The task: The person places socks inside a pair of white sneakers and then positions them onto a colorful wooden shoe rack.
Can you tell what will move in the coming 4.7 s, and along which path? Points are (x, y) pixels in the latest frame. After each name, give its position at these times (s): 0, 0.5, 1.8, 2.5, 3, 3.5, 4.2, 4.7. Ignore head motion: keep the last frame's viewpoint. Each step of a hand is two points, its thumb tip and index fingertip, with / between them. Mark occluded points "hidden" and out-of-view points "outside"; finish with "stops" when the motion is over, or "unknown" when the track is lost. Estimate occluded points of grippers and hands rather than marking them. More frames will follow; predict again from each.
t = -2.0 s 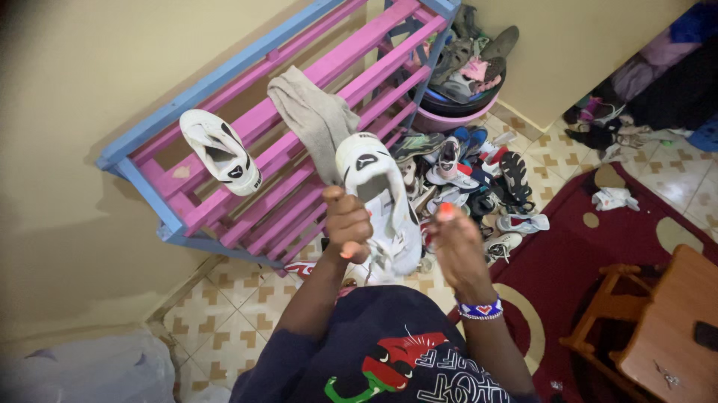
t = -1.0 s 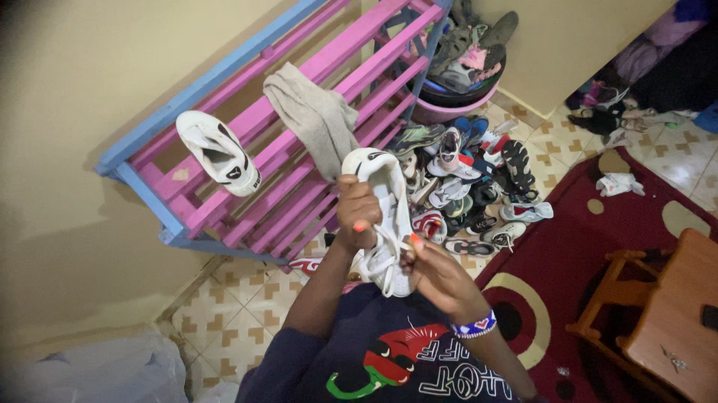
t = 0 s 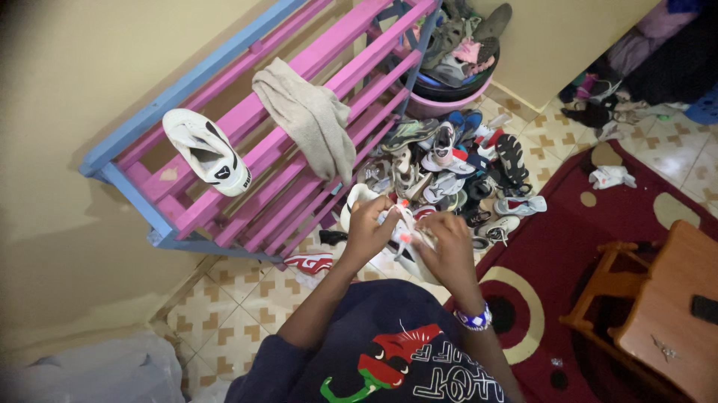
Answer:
white Puma sneaker with black stripe: (398, 235) (400, 254) (426, 197) (425, 200) (439, 171) (418, 157) (390, 150) (392, 158)
white shoelace: (405, 222) (400, 226) (421, 234) (430, 231) (433, 213) (440, 203) (400, 173) (402, 175)
left hand: (398, 210)/(393, 212) (391, 217)/(391, 225) (384, 217)/(390, 200) (416, 211)/(420, 198) (398, 196)/(416, 185) (395, 192)/(403, 178) (381, 187)/(381, 171) (385, 195)/(386, 176)
right hand: (414, 240)/(421, 226) (413, 238)/(415, 234) (477, 222)/(483, 207) (467, 178)/(476, 169) (440, 220)/(456, 202) (487, 217)/(475, 220) (396, 205)/(402, 205) (407, 193)/(413, 190)

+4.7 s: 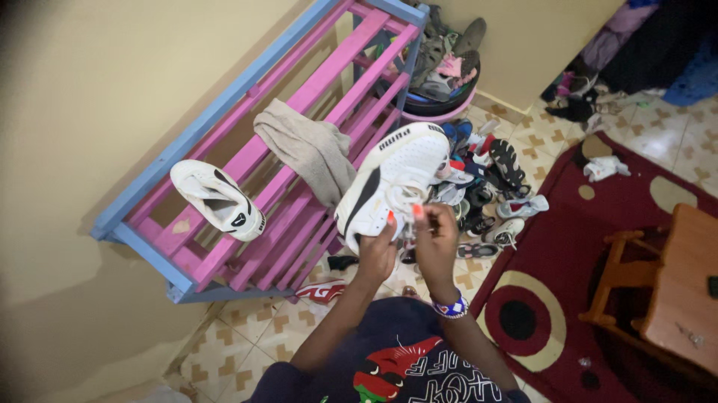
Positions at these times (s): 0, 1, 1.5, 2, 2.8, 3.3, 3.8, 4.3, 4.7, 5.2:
white Puma sneaker with black stripe: (394, 182) (403, 175) (408, 188) (424, 193) (403, 191) (361, 181) (317, 169) (364, 185) (375, 185) (345, 185)
white shoelace: (408, 201) (423, 227) (425, 216) (431, 217) (415, 220) (413, 224) (405, 232) (383, 202) (393, 218) (394, 235)
left hand: (391, 219)/(389, 200) (378, 203)/(377, 189) (403, 221)/(397, 201) (409, 217)/(406, 198) (394, 215)/(391, 199) (355, 199)/(351, 191) (318, 185)/(312, 175) (370, 208)/(367, 198) (373, 207)/(366, 200) (349, 190)/(350, 185)
right hand: (414, 216)/(419, 212) (455, 272)/(441, 282) (438, 216)/(441, 206) (451, 214)/(449, 217) (437, 221)/(428, 226) (475, 250)/(463, 267) (486, 292)/(475, 306) (389, 216)/(387, 204) (415, 236)/(404, 237) (423, 284)/(418, 301)

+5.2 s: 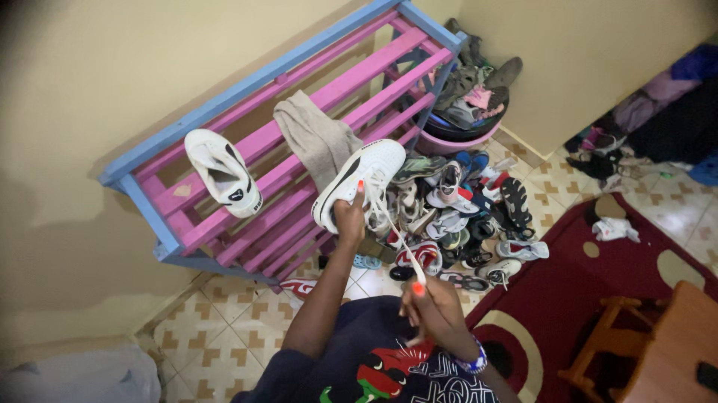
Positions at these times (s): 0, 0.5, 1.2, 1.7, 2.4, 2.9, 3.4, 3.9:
white Puma sneaker with black stripe: (359, 182) (398, 194) (381, 196) (386, 191) (409, 187) (423, 192) (422, 180) (422, 177)
white shoelace: (397, 237) (401, 218) (428, 245) (433, 262) (417, 214) (433, 228) (433, 210) (426, 227)
left hand: (361, 188)/(364, 184) (386, 206)/(389, 199) (354, 190)/(362, 190) (360, 188)/(366, 187) (391, 194)/(399, 189) (393, 189)/(404, 188) (392, 195)/(409, 189) (399, 213)/(415, 201)
right hand: (415, 290)/(406, 306) (407, 217)/(410, 204) (525, 319)/(505, 328) (561, 373)/(531, 370) (413, 230)/(415, 223) (463, 256)/(451, 277) (433, 245)/(443, 243) (402, 266)/(402, 261)

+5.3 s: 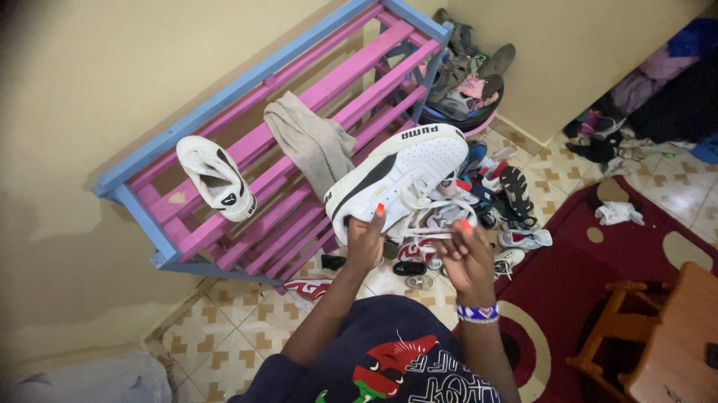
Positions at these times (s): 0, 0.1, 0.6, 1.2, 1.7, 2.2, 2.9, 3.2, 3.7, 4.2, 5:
white Puma sneaker with black stripe: (396, 180) (387, 177) (407, 180) (414, 188) (420, 190) (402, 198) (417, 198) (433, 200) (429, 200) (406, 204) (430, 207)
white shoelace: (432, 216) (430, 222) (410, 232) (413, 252) (422, 243) (415, 248) (434, 227) (434, 239) (440, 245) (429, 236) (436, 244)
left hand: (381, 211)/(385, 195) (375, 206)/(383, 196) (399, 220)/(395, 197) (421, 236)/(415, 216) (427, 234)/(420, 217) (412, 237)/(410, 223) (422, 235)/(414, 209) (421, 237)/(417, 201) (428, 247)/(421, 222) (420, 252)/(417, 234) (415, 238)/(419, 221)
right hand: (452, 229)/(444, 231) (477, 262)/(459, 265) (386, 301)/(385, 276) (441, 219)/(444, 217) (449, 225)/(447, 225) (504, 213)/(509, 219) (462, 231)/(461, 226) (447, 265)/(452, 255) (446, 273)/(445, 257) (447, 226)/(443, 228) (470, 242)/(474, 272)

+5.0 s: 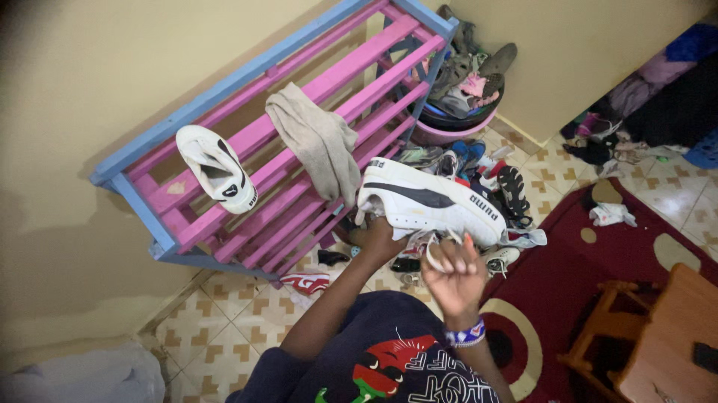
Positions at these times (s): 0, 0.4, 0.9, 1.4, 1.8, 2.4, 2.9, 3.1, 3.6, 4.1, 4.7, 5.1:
white Puma sneaker with black stripe: (429, 204) (429, 211) (414, 207) (409, 212) (411, 204) (431, 192) (418, 182) (434, 186) (463, 236) (446, 240) (436, 227) (432, 236)
white shoelace: (435, 241) (446, 249) (433, 255) (411, 239) (414, 237) (426, 254) (406, 231) (424, 197) (483, 181) (448, 235) (446, 230) (444, 230)
left hand: (413, 235)/(417, 217) (415, 233)/(417, 219) (406, 233)/(402, 220) (407, 230)/(404, 227) (405, 230)/(397, 231) (425, 225)/(426, 215) (435, 211)/(435, 201) (439, 217)/(441, 208) (448, 248)/(450, 243) (445, 255)/(446, 248) (439, 240)/(440, 240) (444, 265)/(451, 264)
right hand: (470, 240)/(473, 269) (494, 270)/(484, 309) (451, 291)/(441, 305) (451, 230)/(428, 216) (456, 255)/(419, 240) (439, 305)/(398, 318) (435, 233)/(423, 269) (453, 202)/(429, 234) (528, 154)/(535, 155) (454, 230)/(460, 232) (454, 230)/(458, 229) (461, 216)/(462, 215)

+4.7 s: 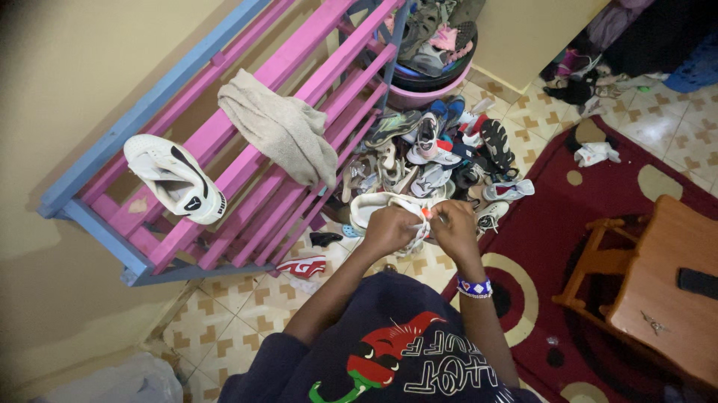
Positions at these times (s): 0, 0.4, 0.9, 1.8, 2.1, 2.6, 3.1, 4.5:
white Puma sneaker with black stripe: (411, 216) (408, 226) (427, 215) (410, 191) (397, 186) (413, 195) (390, 162) (359, 148)
white shoelace: (422, 218) (422, 216) (442, 215) (401, 211) (403, 216) (418, 208) (387, 220) (383, 209)
left hand: (415, 230)/(416, 230) (423, 255)/(430, 252) (422, 242)/(427, 235) (404, 226)/(412, 220) (385, 212)/(402, 214) (385, 207)/(402, 202) (367, 193)/(383, 182) (361, 190)/(354, 160)
right hand: (430, 218)/(433, 215) (438, 199)/(438, 198) (519, 180)/(519, 169) (405, 237)/(393, 237) (414, 232)/(402, 236) (417, 225)/(409, 222) (389, 267)/(387, 260) (421, 228)/(411, 239)

